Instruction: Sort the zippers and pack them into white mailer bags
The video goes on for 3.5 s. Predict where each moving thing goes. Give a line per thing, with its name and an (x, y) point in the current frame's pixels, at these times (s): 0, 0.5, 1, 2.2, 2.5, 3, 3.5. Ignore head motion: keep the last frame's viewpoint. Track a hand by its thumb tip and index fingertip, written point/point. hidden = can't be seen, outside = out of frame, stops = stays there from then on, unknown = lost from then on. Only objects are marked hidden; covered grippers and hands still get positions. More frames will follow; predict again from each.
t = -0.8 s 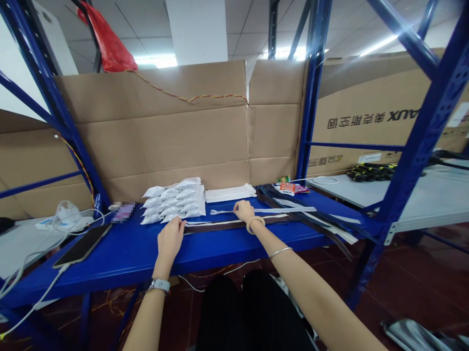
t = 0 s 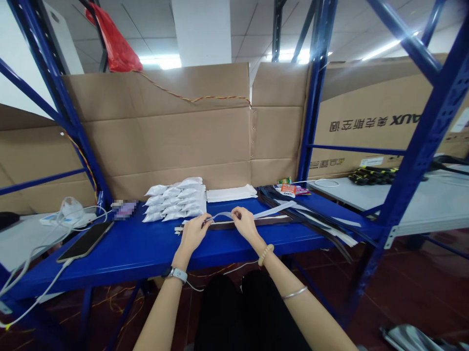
light grey zipper: (255, 215) (253, 217) (246, 219) (195, 218) (194, 219) (195, 219) (227, 214)
left hand: (211, 221)/(213, 219) (210, 219)/(210, 221) (209, 221)/(208, 224) (225, 218)/(221, 220) (225, 221)/(221, 221) (224, 222)/(220, 223) (182, 221)/(178, 222)
right hand: (234, 214)/(231, 216) (219, 223)/(219, 226) (218, 220)/(215, 226) (231, 207)/(236, 220) (228, 211)/(232, 221) (226, 215)/(235, 220) (277, 206)/(281, 210)

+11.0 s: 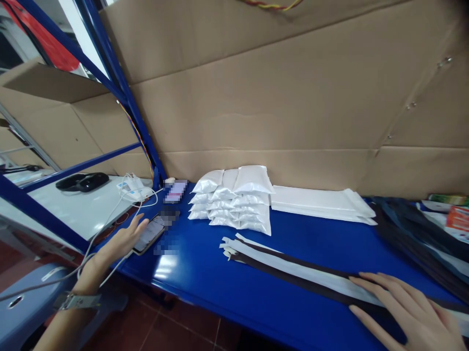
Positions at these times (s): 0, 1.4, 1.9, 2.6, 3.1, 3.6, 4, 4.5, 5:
bundle of dark and light zippers: (330, 285) (330, 285) (330, 285) (330, 285) (312, 245) (316, 186) (325, 175) (323, 170) (323, 192)

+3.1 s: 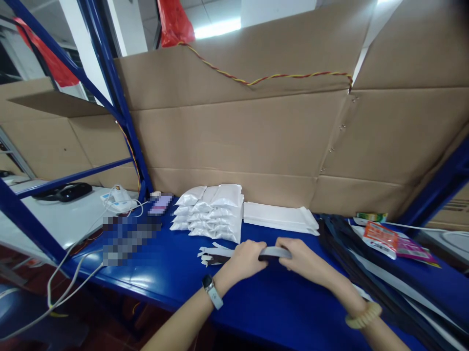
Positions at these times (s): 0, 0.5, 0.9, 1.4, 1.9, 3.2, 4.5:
bundle of dark and light zippers: (274, 253) (275, 204) (281, 196) (281, 192) (288, 210) (296, 187) (273, 191)
white bubble mailer bag: (280, 216) (280, 216) (280, 216) (280, 216) (280, 216) (223, 154) (226, 154)
left hand: (268, 262)/(268, 255) (274, 189)/(279, 182) (274, 178)/(275, 169) (278, 185)/(281, 168) (283, 194)/(282, 180) (236, 141)/(243, 139) (251, 150)/(251, 155)
right hand: (286, 259)/(281, 258) (277, 187)/(270, 182) (277, 175)/(270, 174) (278, 197)/(276, 194) (291, 217)/(294, 211) (285, 185)/(290, 186) (275, 194)/(272, 170)

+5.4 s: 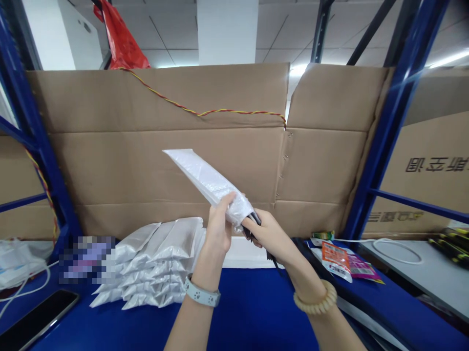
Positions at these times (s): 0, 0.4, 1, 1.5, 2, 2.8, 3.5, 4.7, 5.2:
bundle of dark and light zippers: (251, 220) (250, 217) (239, 212) (251, 211) (251, 216) (250, 218) hidden hidden hidden
white bubble mailer bag: (210, 183) (206, 197) (196, 198) (214, 202) (215, 199) (216, 193) (220, 192) (195, 164) (95, 249)
left hand: (236, 194)/(233, 193) (216, 192)/(210, 192) (206, 190)/(204, 193) (223, 193)/(222, 192) (228, 193)/(228, 191) (237, 193)/(227, 188) (245, 196)/(231, 185) (230, 209)/(222, 202) (153, 226)/(156, 220)
right hand: (241, 218)/(242, 225) (239, 225)/(237, 215) (246, 215)/(238, 210) (247, 213)/(244, 207) (246, 213)/(242, 217) (257, 205)/(254, 205) (264, 202)/(272, 188) (237, 212)/(233, 220) (164, 239)/(158, 243)

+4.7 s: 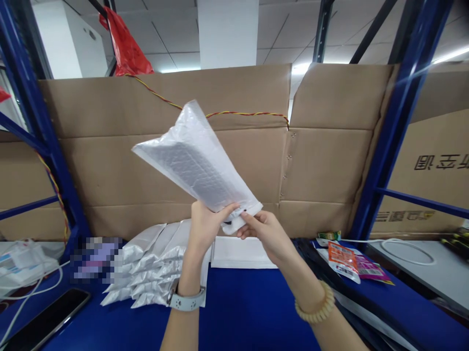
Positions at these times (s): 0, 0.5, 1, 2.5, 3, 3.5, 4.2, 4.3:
white bubble mailer bag: (199, 166) (107, 249) (155, 245) (154, 239) stops
left hand: (234, 210)/(227, 203) (160, 227)/(163, 221) (156, 237)/(167, 225) unknown
right hand: (241, 212)/(237, 220) (171, 239)/(166, 243) (159, 259)/(142, 234) unknown

